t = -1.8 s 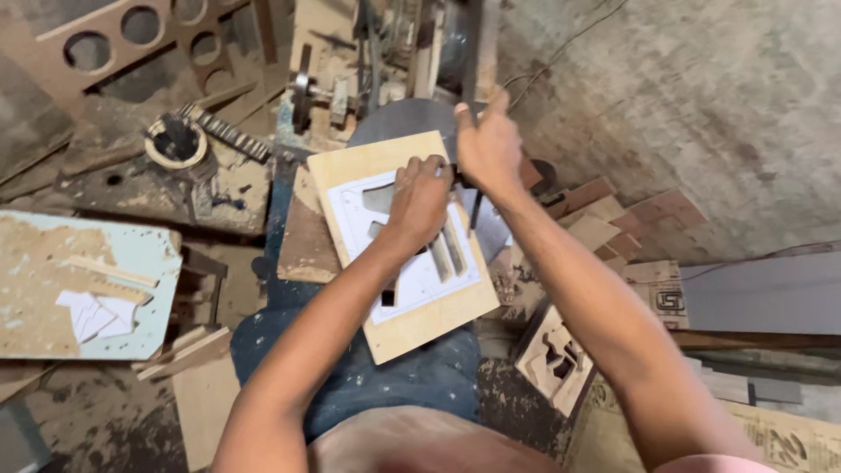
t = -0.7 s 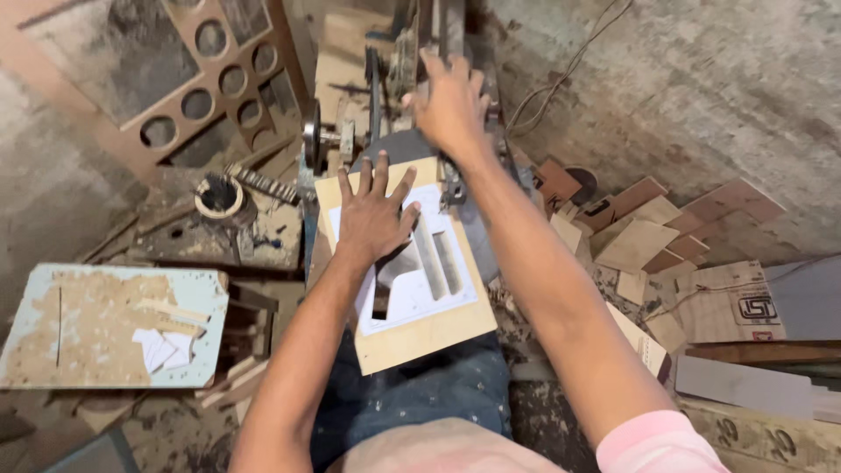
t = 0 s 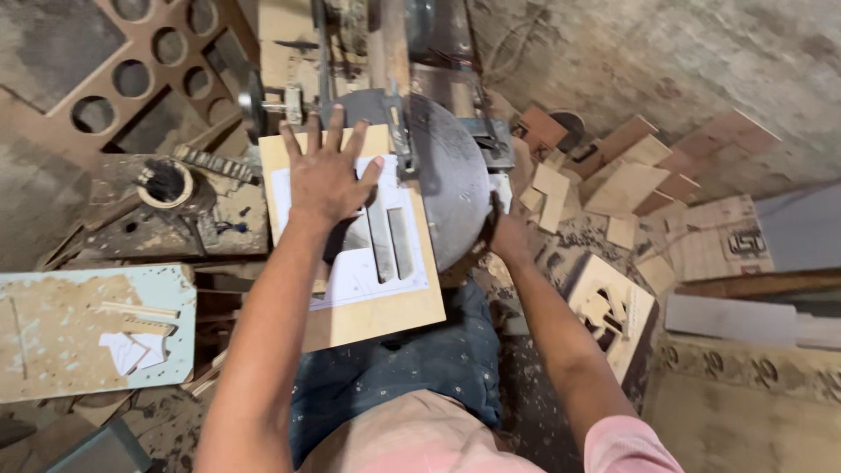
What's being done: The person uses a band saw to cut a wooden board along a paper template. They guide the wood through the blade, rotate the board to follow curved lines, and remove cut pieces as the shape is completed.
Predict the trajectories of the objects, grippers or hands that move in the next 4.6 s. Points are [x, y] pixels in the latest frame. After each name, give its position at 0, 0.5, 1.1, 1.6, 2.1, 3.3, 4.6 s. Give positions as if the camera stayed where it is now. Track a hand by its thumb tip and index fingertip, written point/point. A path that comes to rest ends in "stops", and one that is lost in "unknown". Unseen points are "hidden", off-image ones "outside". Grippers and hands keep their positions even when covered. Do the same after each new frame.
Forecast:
left hand: [380, 161]/[360, 120] [384, 164]/[381, 126] [391, 164]/[392, 124] [394, 163]/[395, 122] [394, 160]/[393, 121] [383, 162]/[383, 127] [379, 157]/[377, 120]
right hand: [478, 218]/[489, 175] [484, 216]/[487, 188] [386, 299]/[429, 249] [384, 304]/[429, 252] [384, 302]/[429, 249] [374, 305]/[423, 250] [376, 295]/[424, 236]

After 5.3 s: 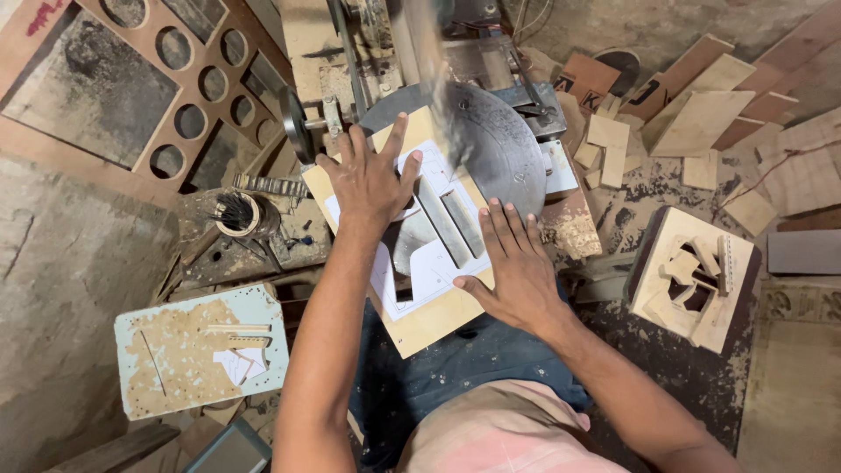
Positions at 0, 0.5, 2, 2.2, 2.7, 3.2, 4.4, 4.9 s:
wooden board with white paper template: [411, 231] [433, 240] [462, 231] [463, 231] [466, 226] [466, 221] [477, 207] [484, 189]
left hand: [415, 155]/[397, 116] [397, 178]/[372, 140] [436, 211]/[409, 157] [435, 211]/[407, 159] [437, 207]/[409, 154] [436, 203]/[410, 151] [436, 249]/[389, 181] [442, 285]/[402, 198]
right hand: [456, 279]/[489, 210] [472, 249]/[496, 191] [484, 206]/[491, 169] [481, 206]/[485, 167] [482, 200]/[487, 161] [482, 193]/[486, 154] [472, 234]/[507, 174] [476, 201]/[498, 148]

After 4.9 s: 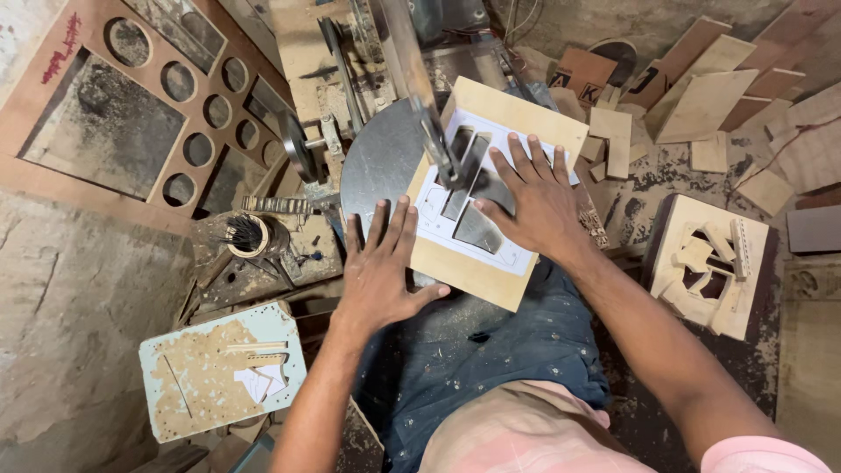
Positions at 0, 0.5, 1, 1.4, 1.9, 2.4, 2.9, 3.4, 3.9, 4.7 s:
wooden board with white paper template: [486, 192] [483, 173] [463, 164] [466, 163] [465, 162] [462, 160] [462, 158] [462, 155] [467, 145] [447, 145]
left hand: [452, 290]/[406, 207] [489, 268]/[425, 223] [488, 263]/[427, 215] [488, 259]/[423, 206] [486, 259]/[421, 203] [484, 256]/[419, 203] [485, 254]/[419, 199] [484, 249]/[419, 195] [482, 237]/[417, 185] [446, 234]/[389, 178]
right hand: [479, 204]/[497, 151] [470, 180]/[472, 131] [463, 170]/[463, 132] [459, 171]/[457, 124] [462, 167]/[461, 127] [459, 168]/[448, 115] [459, 168]/[451, 109] [463, 169]/[450, 107] [457, 132]/[467, 82] [617, 94]/[599, 88]

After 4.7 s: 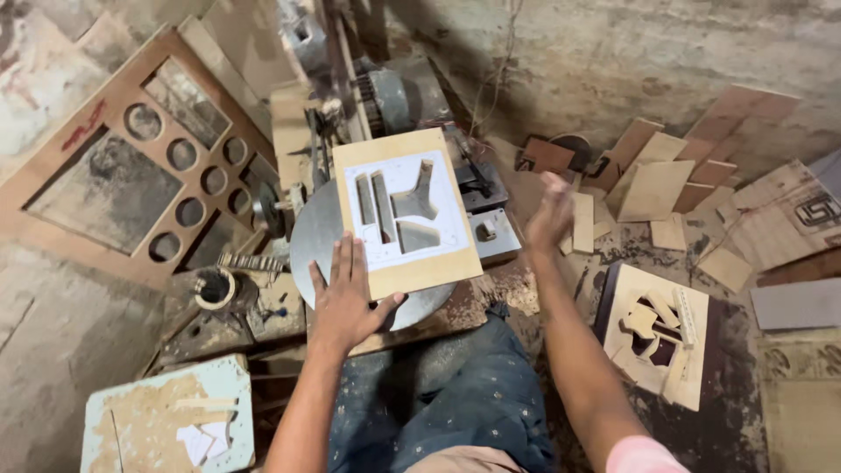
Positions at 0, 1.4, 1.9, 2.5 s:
wooden board with white paper template: [405, 213] [378, 234] [329, 369] [335, 372]
left hand: [402, 294]/[352, 240] [328, 316]/[319, 290] [320, 436]/[309, 436] [330, 438]/[310, 444]
right hand: [547, 173]/[536, 169] [466, 290]/[468, 271] [416, 388]/[419, 368] [419, 399]/[420, 380]

